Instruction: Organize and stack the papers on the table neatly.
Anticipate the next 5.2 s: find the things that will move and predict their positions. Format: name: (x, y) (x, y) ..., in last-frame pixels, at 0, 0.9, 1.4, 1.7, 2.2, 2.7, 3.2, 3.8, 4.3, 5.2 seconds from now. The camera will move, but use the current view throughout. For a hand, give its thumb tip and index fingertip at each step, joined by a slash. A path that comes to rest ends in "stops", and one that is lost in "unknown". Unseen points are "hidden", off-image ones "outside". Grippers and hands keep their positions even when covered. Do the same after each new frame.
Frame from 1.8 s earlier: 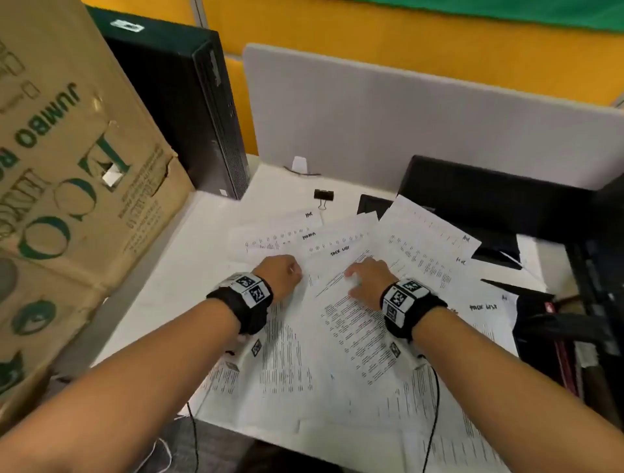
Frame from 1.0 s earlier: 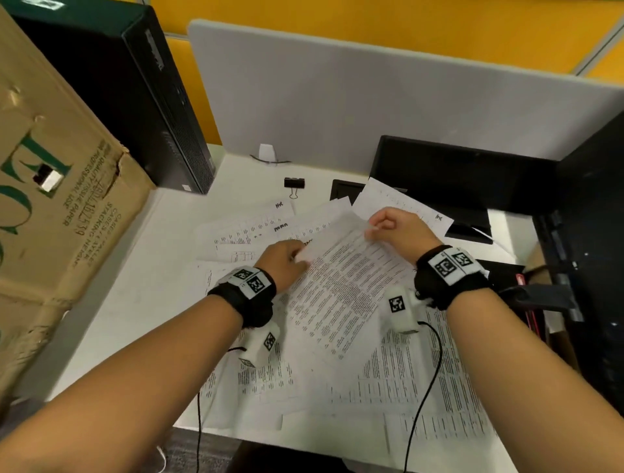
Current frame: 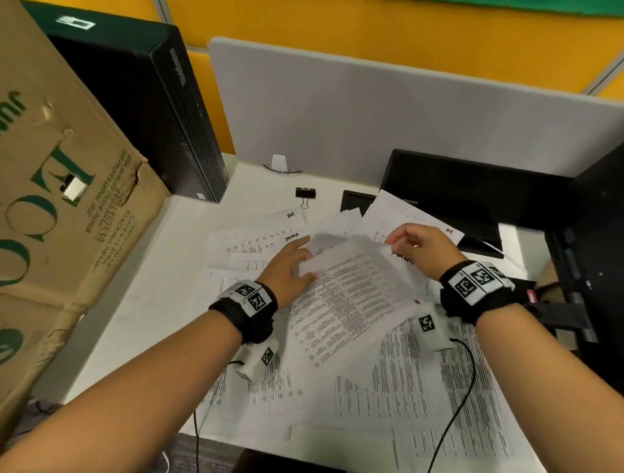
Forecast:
stack of printed papers: (346, 297) (407, 235) (395, 251) (396, 260) (395, 276) (337, 270) (363, 277) (372, 275) (360, 277) (384, 271)
printed paper sheet: (382, 371) (382, 371) (382, 371) (331, 329) (268, 173) hidden hidden hidden hidden hidden
printed paper sheet: hidden hidden hidden hidden (266, 341) (266, 341) (266, 341) (248, 337) (237, 341) (322, 174)
left hand: (318, 272)/(317, 263) (268, 282)/(257, 267) (290, 293)/(267, 283) (278, 259)/(280, 260) (198, 135)/(204, 145) (278, 220)/(273, 216) (228, 264)/(230, 252) (231, 292)/(201, 273) (217, 293)/(201, 287) (278, 123)/(279, 97)
right hand: (395, 245)/(387, 244) (435, 260)/(432, 248) (422, 274)/(425, 267) (428, 281)/(426, 263) (434, 278)/(430, 267) (389, 260)/(374, 257) (401, 281)/(395, 269) (406, 282)/(403, 268) (397, 278)/(393, 266) (426, 275)/(417, 262)

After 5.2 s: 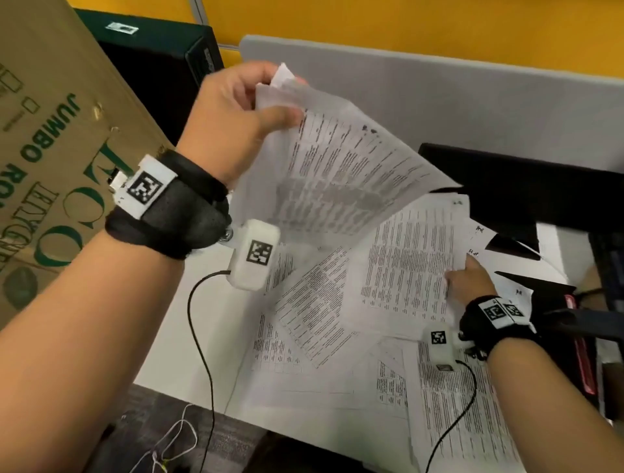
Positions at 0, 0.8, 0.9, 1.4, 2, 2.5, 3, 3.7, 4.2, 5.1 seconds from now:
stack of printed papers: (408, 268) (357, 275) (376, 271) (426, 266) (425, 263) (366, 265) (365, 273) (365, 276) (371, 278) (357, 270)
printed paper sheet: (317, 312) (317, 312) (317, 312) (321, 296) (299, 183) hidden hidden hidden hidden hidden
printed paper sheet: hidden hidden hidden hidden hidden (279, 273) (290, 297) (296, 291) (270, 230) hidden
left hand: (302, 119)/(303, 94) (299, 216)/(286, 201) (295, 240)/(293, 232) (314, 284)/(306, 263) (263, 194)/(264, 189) (323, 262)/(313, 249) (259, 271)/(240, 251) (271, 260)/(265, 253) (249, 187)/(246, 175) (313, 230)/(298, 227)
right hand: (452, 274)/(443, 260) (393, 276)/(390, 261) (415, 274)/(412, 258) (467, 285)/(463, 265) (459, 277)/(461, 264) (403, 261)/(404, 261) (401, 278)/(404, 262) (401, 280)/(402, 267) (411, 282)/(411, 270) (400, 245)/(396, 250)

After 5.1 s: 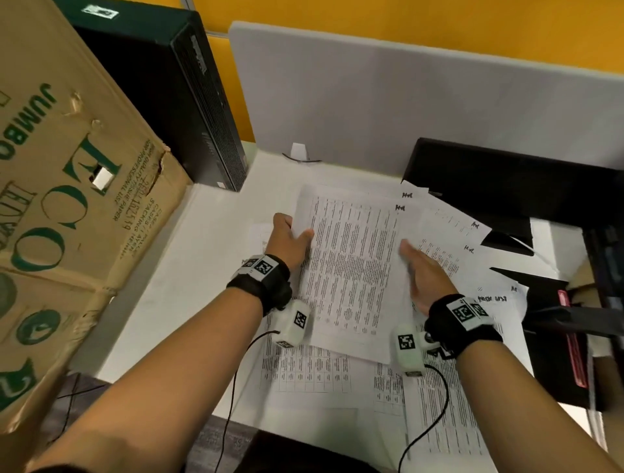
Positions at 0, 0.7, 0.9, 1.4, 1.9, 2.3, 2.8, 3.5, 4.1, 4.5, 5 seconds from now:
stack of printed papers: (353, 268) (374, 277) (371, 276) (372, 274) (372, 273) (374, 276) (390, 263) (350, 266) (364, 276) (369, 272) (363, 277)
printed paper sheet: hidden (294, 309) (292, 310) (291, 306) (297, 304) (269, 275) (307, 173) hidden hidden hidden hidden
printed paper sheet: hidden hidden hidden hidden hidden hidden (296, 311) (291, 302) (288, 296) (279, 315) (283, 325)
left hand: (308, 228)/(293, 225) (266, 278)/(252, 268) (267, 278)/(251, 255) (269, 270)/(263, 265) (293, 273)/(287, 268) (250, 227)/(249, 192) (257, 145)/(257, 129) (299, 240)/(290, 226) (268, 271)/(267, 274) (240, 287)/(231, 288) (253, 295)/(250, 299)
right hand: (397, 244)/(392, 248) (411, 278)/(412, 263) (408, 278)/(410, 262) (409, 278)/(412, 261) (411, 276)/(413, 261) (413, 278)/(417, 257) (429, 268)/(437, 251) (387, 253)/(387, 249) (405, 278)/(403, 256) (409, 276)/(408, 257) (412, 286)/(410, 263)

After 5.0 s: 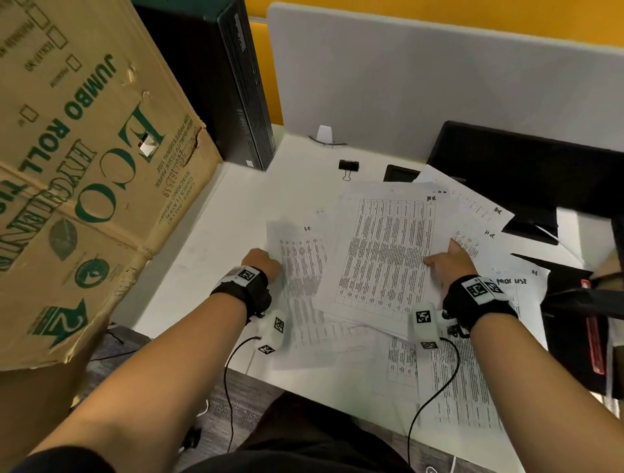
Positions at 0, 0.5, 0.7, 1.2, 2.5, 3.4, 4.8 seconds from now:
stack of printed papers: (382, 256) (396, 262) (417, 257) (371, 254) (401, 249) (407, 250) (384, 253)
printed paper sheet: (304, 291) (311, 159) (356, 162) hidden hidden hidden hidden
printed paper sheet: hidden (341, 308) (341, 308) (341, 308) (337, 289) (342, 267) hidden
left hand: (277, 265)/(273, 269) (256, 125)/(271, 108) (292, 133)/(288, 81) (324, 214)/(323, 199) (317, 267)/(298, 252) (312, 245)/(312, 251) (338, 206)/(325, 196)
right hand: (431, 265)/(429, 244) (440, 266)/(446, 249) (448, 262)/(465, 244) (432, 266)/(426, 242) (440, 263)/(443, 249) (445, 265)/(449, 249) (448, 249)/(434, 245)

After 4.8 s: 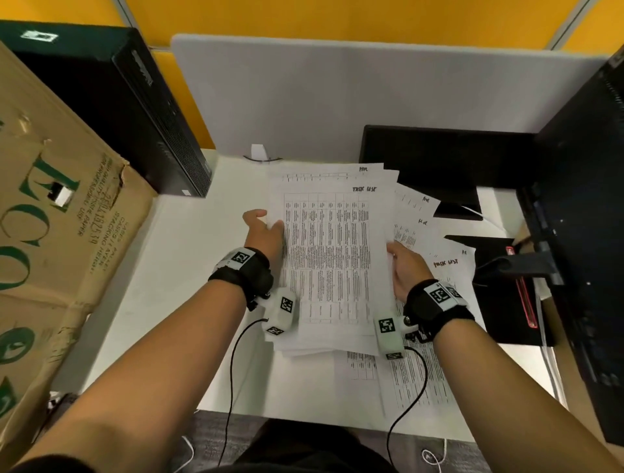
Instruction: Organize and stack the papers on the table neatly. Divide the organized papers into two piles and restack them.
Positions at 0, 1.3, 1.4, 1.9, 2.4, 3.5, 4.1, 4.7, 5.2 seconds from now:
stack of printed papers: (330, 258) (331, 219) (332, 215) (331, 219) (330, 219) (325, 208) (205, 289) (203, 289) (196, 286)
small stack of printed papers: hidden (329, 288) (329, 288) (329, 288) (329, 288) (329, 288) (327, 269) (335, 249) (285, 232)
left hand: (277, 221)/(264, 214) (288, 190)/(271, 189) (288, 187)/(270, 188) (261, 165)/(274, 189) (293, 198)/(283, 186) (267, 211)/(268, 200) (159, 267)/(153, 256) (246, 241)/(236, 233) (251, 233)/(252, 228)
right hand: (385, 244)/(373, 242) (366, 206)/(368, 194) (367, 188)/(371, 184) (389, 161)/(378, 174) (364, 204)/(370, 183) (361, 227)/(355, 215) (355, 258)/(381, 241) (385, 227)/(383, 225) (359, 250)/(370, 238)

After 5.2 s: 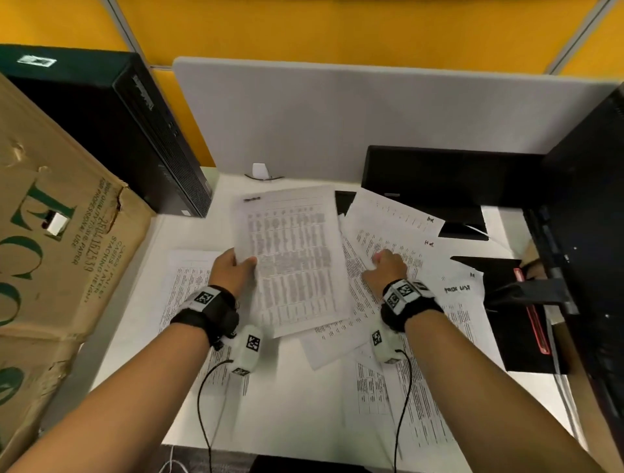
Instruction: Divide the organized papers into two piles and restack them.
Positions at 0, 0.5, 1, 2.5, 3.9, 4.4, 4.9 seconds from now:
small stack of printed papers: (291, 261) (315, 276) (358, 287) (276, 248) (361, 267) (308, 255) (300, 250)
printed task list sheet: (434, 366) (434, 366) (436, 354) (357, 304) hidden hidden hidden
few printed paper sheets: (390, 249) (390, 249) (390, 249) (390, 249) (390, 249) (389, 272) (396, 263)
left hand: (253, 257)/(254, 252) (273, 271)/(273, 266) (316, 263)/(308, 235) (237, 230)/(231, 217) (311, 218)/(305, 232) (266, 239)/(261, 226) (262, 238)/(258, 226)
right hand: (365, 273)/(375, 260) (377, 258)/(373, 257) (456, 325)/(463, 310) (397, 288)/(441, 284) (396, 238)/(402, 238) (388, 291)/(435, 276) (424, 272)/(421, 268)

